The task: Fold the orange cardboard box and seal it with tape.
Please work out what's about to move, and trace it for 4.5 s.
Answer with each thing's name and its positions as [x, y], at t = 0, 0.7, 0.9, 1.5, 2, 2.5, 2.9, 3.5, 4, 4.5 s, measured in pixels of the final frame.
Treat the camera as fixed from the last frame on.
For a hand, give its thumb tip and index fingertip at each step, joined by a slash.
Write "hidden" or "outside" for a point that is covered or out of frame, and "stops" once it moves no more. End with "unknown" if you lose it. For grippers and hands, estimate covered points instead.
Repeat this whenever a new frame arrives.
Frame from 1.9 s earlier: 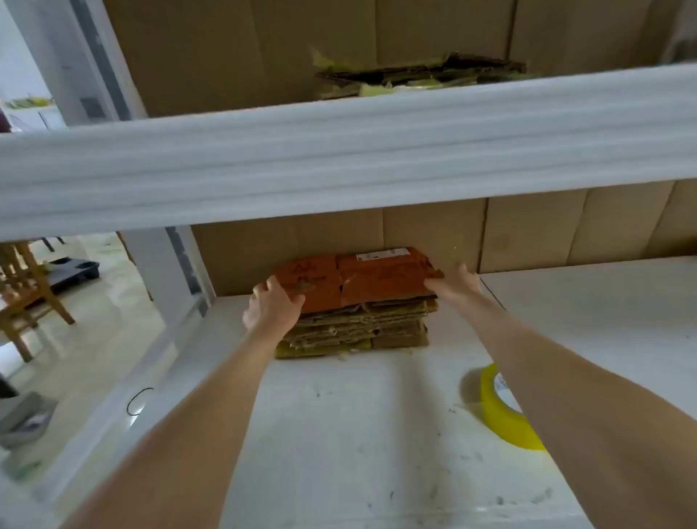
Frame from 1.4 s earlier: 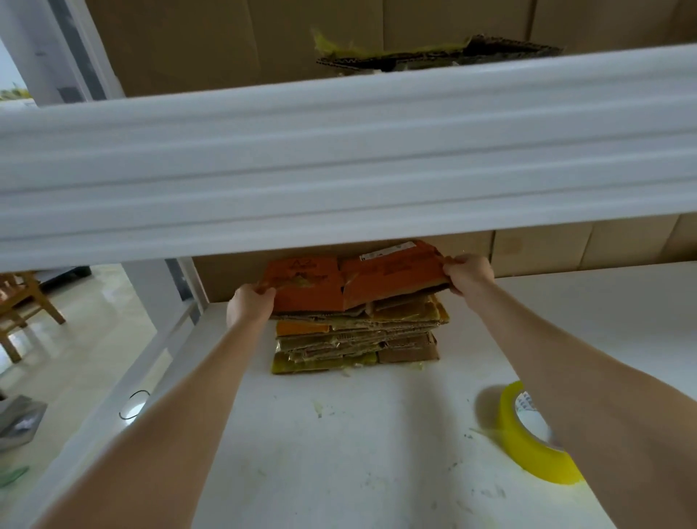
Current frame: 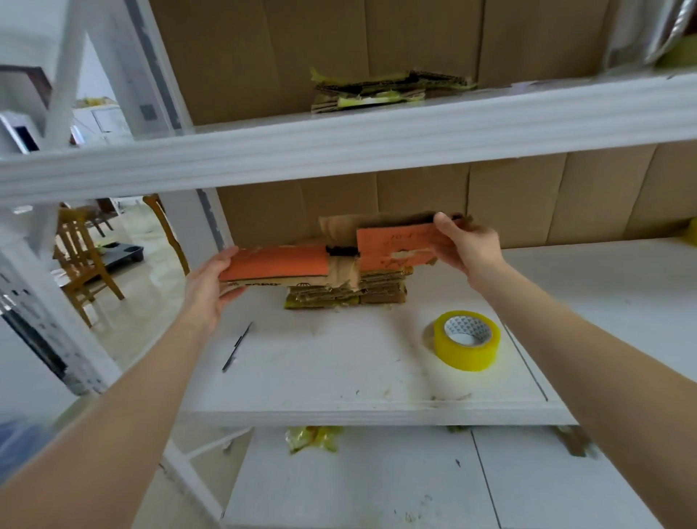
orange cardboard box: [343, 253] [324, 305] [315, 305] [326, 309] [341, 309] [345, 314] [348, 323] [350, 322] [358, 324] [352, 322]
left hand: [225, 257]/[240, 247] [196, 258]/[219, 266] [198, 254]/[222, 264] [278, 295]/[270, 288] [299, 304]/[297, 302] [320, 294]/[301, 225] [346, 290]/[344, 275] [344, 297]/[338, 276] [358, 297]/[352, 279] [364, 316]/[357, 283]
right hand: [433, 213]/[444, 227] [400, 219]/[414, 243] [378, 217]/[391, 239] [383, 274]/[387, 249] [392, 257]/[394, 282] [384, 303]/[394, 270] [385, 301]/[394, 257] [387, 284]/[397, 282] [383, 286]/[400, 287] [438, 332]/[456, 319]

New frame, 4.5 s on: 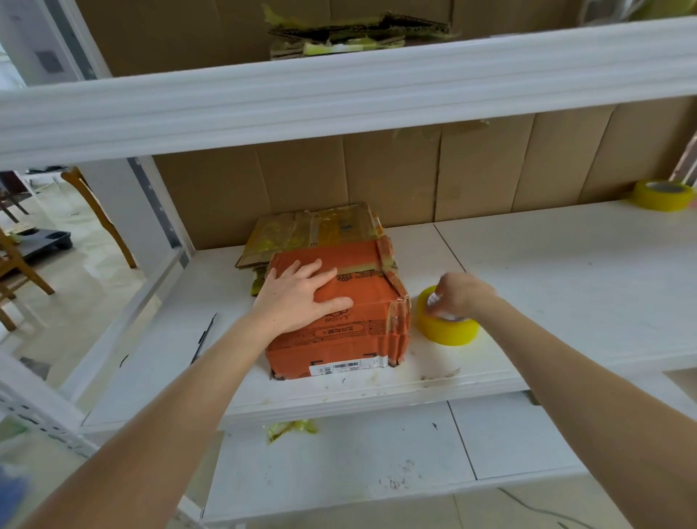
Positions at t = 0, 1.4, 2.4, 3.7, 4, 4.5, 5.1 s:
yellow tape roll: [449, 316] [331, 245] [331, 243] [403, 233] [397, 236] [462, 245] [444, 277]
left hand: [350, 302]/[336, 265] [279, 249]/[286, 265] [257, 299]/[261, 306] [341, 323]/[311, 252] [377, 322]/[347, 254] [374, 320]/[350, 261] [408, 298]/[394, 249]
right hand: [423, 309]/[440, 294] [336, 252]/[339, 216] [313, 242]/[308, 214] [380, 230]/[384, 202] [394, 238]/[391, 207] [426, 238]/[426, 217] [427, 247]/[422, 256]

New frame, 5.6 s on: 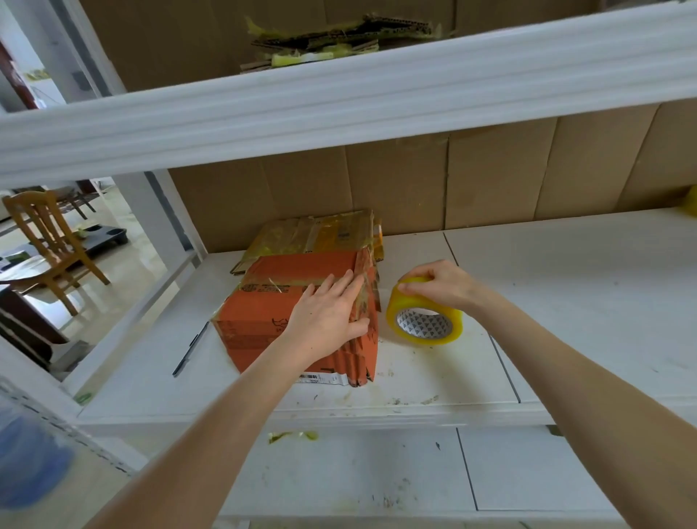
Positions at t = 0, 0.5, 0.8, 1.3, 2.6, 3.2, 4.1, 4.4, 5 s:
yellow tape roll: [425, 313] [431, 324] [423, 326] [403, 323] [437, 326] [434, 323] [440, 327] stops
slim utility knife: [191, 349] [191, 349] [191, 349] hidden [380, 283] [382, 288] [381, 288] [388, 292] [383, 281]
left hand: [370, 314]/[363, 267] [367, 313]/[357, 268] [375, 326]/[345, 269] [193, 319]/[189, 310] [364, 303]/[371, 276] [365, 298]/[375, 285] [370, 300]/[378, 287] [365, 298]/[375, 296] [374, 294]/[376, 284]
right hand: [396, 284]/[396, 283] [398, 291]/[397, 287] [397, 286]/[399, 291] [384, 288]/[384, 293] [410, 280]/[410, 289] [415, 278]/[410, 287] [417, 278]/[414, 288] [416, 275]/[413, 287] [419, 271]/[423, 287]

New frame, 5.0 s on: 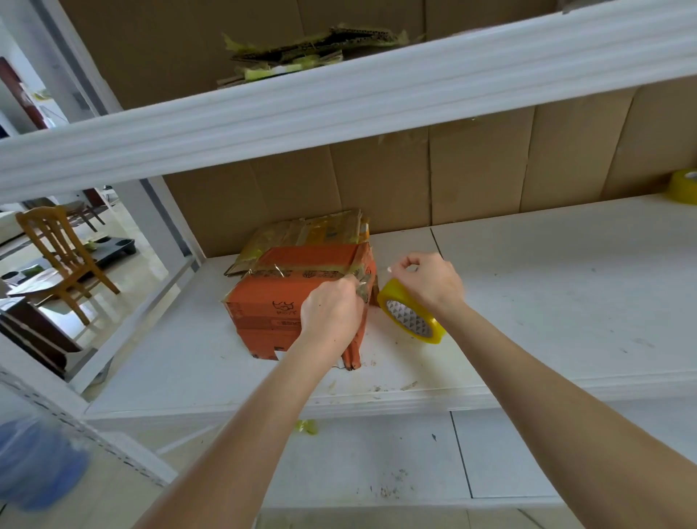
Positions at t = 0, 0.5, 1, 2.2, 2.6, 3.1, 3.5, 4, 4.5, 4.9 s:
orange cardboard box: [301, 303] [301, 303] [301, 303] [301, 303] [291, 304] [305, 304] [290, 306] [306, 316] [345, 311] [334, 320]
yellow tape roll: [411, 311] [419, 311] [376, 312] [410, 309] [451, 312] [452, 327] stops
slim utility knife: [357, 275] [356, 279] [184, 294] [216, 346] stops
left hand: [350, 287]/[353, 278] [348, 282]/[352, 267] [176, 309]/[180, 309] [402, 266]/[402, 266] [351, 277]/[359, 274] [271, 269]/[275, 258] [290, 285]/[296, 272] [285, 309]/[239, 299] [305, 294]/[292, 262] [286, 307]/[274, 275]
right hand: [393, 265]/[397, 279] [401, 262]/[410, 274] [380, 269]/[383, 281] [409, 267]/[409, 277] [433, 294]/[438, 292] [367, 269]/[372, 263] [322, 272]/[341, 293] [345, 267]/[358, 259] [365, 305]/[379, 291] [348, 325]/[356, 281]

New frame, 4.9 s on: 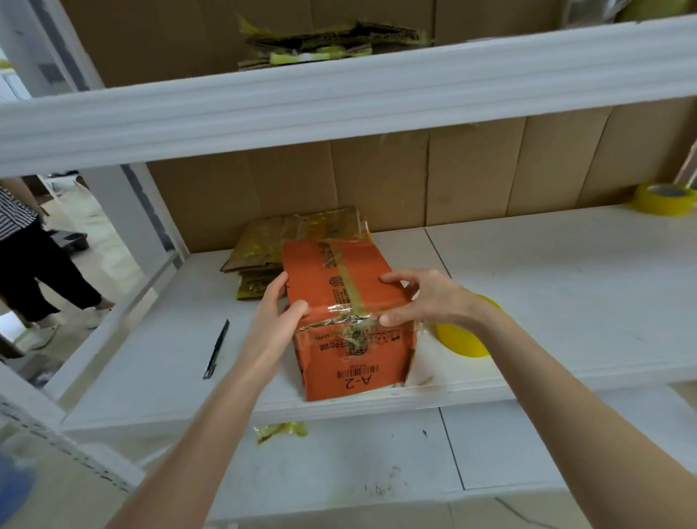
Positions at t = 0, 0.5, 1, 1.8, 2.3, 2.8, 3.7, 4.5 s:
orange cardboard box: [348, 316] [335, 305] [335, 309] [416, 309] [417, 308] [413, 316] [372, 317] [374, 341]
yellow tape roll: [468, 327] [468, 327] [467, 317] [482, 268] [520, 302] stops
stack of flattened brown cardboard: [283, 247] [283, 247] [283, 247] [283, 247] [283, 247] [321, 250] [291, 244] [321, 238]
left hand: [306, 302]/[290, 270] [304, 286]/[301, 270] [303, 293]/[301, 274] [364, 285]/[378, 259] [386, 307]/[378, 279] [309, 297]/[302, 264] [292, 255]/[285, 253] [310, 258]/[301, 251]
right hand: [380, 320]/[376, 276] [380, 267]/[384, 271] [445, 313]/[453, 317] [472, 250]/[471, 260] [500, 297]/[511, 304] [406, 266]/[432, 268] [367, 267]/[393, 250] [388, 289]/[401, 299]

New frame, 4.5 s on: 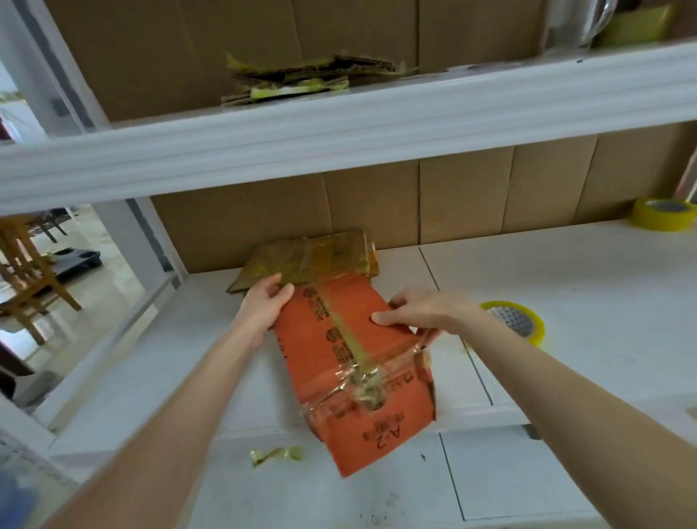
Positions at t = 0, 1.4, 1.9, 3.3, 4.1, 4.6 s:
orange cardboard box: [355, 365] [276, 361] [362, 329] [391, 341] [381, 342] [382, 347]
yellow tape roll: [510, 326] [510, 326] [510, 326] [510, 326] [506, 329] [475, 317]
left hand: [293, 282]/[287, 274] [268, 321]/[234, 290] [322, 293]/[317, 289] [364, 316]/[358, 310] [352, 304]/[328, 274] [410, 378]/[384, 296]
right hand: [367, 313]/[382, 322] [368, 280]/[372, 291] [377, 270]/[386, 276] [406, 304]/[418, 305] [480, 332]/[491, 311] [490, 313]/[484, 316]

